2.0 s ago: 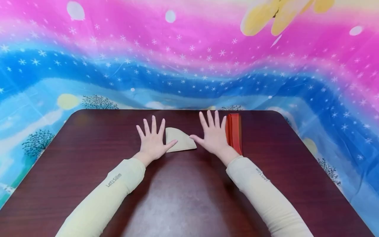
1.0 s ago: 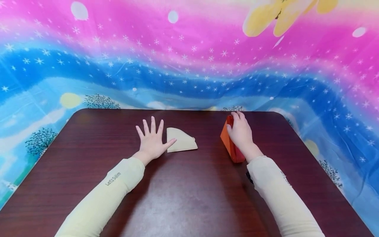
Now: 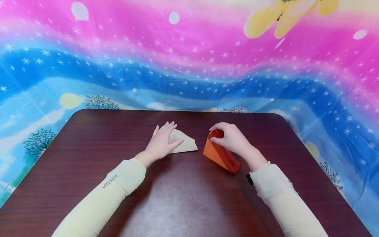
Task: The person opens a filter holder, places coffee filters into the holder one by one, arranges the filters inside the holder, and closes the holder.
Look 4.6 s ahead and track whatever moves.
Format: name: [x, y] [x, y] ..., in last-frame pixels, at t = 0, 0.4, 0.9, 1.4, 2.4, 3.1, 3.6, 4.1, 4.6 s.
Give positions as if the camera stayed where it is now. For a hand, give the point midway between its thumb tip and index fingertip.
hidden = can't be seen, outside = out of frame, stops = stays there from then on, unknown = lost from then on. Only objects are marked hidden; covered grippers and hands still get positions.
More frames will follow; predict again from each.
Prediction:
orange filter holder with amber lid: [220, 153] [212, 156] [200, 158] [193, 158] [185, 153] [180, 153] [174, 153] [168, 152] [163, 151]
left hand: [181, 132] [185, 137] [188, 145] [188, 145] [178, 150] [173, 153] [166, 152] [161, 153] [156, 151]
right hand: [213, 135] [203, 140] [188, 142] [180, 143] [181, 138] [187, 135] [189, 134] stops

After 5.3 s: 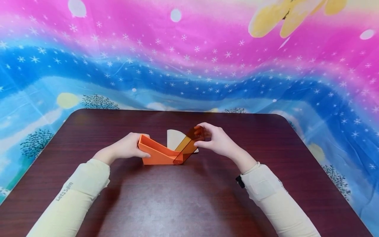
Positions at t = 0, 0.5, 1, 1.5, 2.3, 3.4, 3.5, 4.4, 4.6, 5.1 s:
orange filter holder with amber lid: [161, 153] [161, 153] [161, 152] [161, 153] [164, 148] stops
beige paper coffee filter: [178, 140] [178, 140] [178, 140] [178, 140] [210, 143] [220, 147] [221, 147] [235, 125] [236, 121] [227, 113]
left hand: [153, 152] [153, 153] [153, 152] [152, 153] [157, 145] [157, 139] [157, 139] [156, 137] stops
right hand: [195, 137] [203, 141] [206, 142] [198, 156] [223, 154] [234, 147] [236, 147] [249, 126] [252, 119] [244, 111]

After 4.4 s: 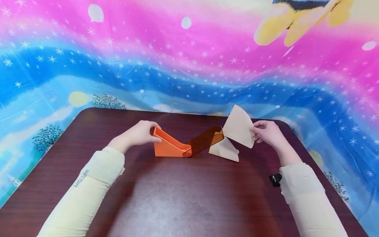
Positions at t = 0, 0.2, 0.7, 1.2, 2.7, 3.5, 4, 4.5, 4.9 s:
beige paper coffee filter: [239, 126] [241, 122] [233, 113] [223, 110] [190, 126] [183, 131] [177, 134] [174, 137] [172, 138]
right hand: [253, 129] [255, 122] [248, 114] [238, 112] [203, 127] [195, 132] [189, 135] [186, 138] [184, 141]

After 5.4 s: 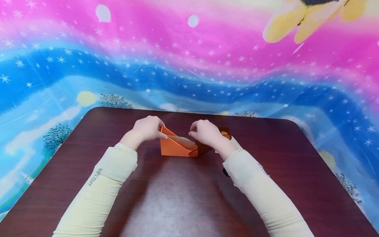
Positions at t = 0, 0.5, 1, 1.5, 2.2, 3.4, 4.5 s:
beige paper coffee filter: [234, 142] [234, 142] [234, 147] [236, 145] [245, 135] [248, 129] [251, 124]

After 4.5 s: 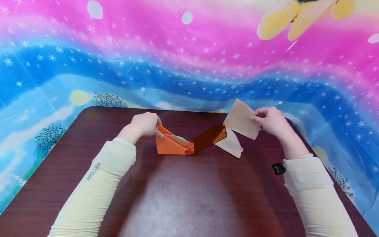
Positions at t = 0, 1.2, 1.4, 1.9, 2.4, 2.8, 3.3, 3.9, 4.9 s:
beige paper coffee filter: [242, 120] [226, 110] [221, 110] [208, 112] [198, 118] [194, 121] [193, 122] [190, 125] [181, 129]
right hand: [253, 119] [237, 108] [232, 109] [220, 111] [207, 114] [202, 118] [202, 119] [198, 121] [188, 128]

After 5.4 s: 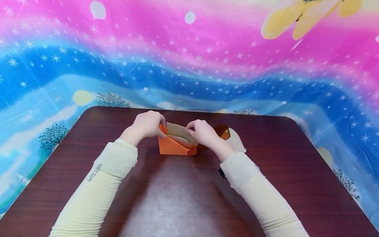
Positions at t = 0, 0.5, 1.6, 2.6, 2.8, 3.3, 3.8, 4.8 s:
beige paper coffee filter: [235, 140] [235, 140] [235, 140] [232, 143] [232, 143] [231, 143] [235, 139] [242, 106]
right hand: [187, 132] [185, 134] [191, 124] [239, 142] [239, 143] [240, 145] [244, 140] [256, 106]

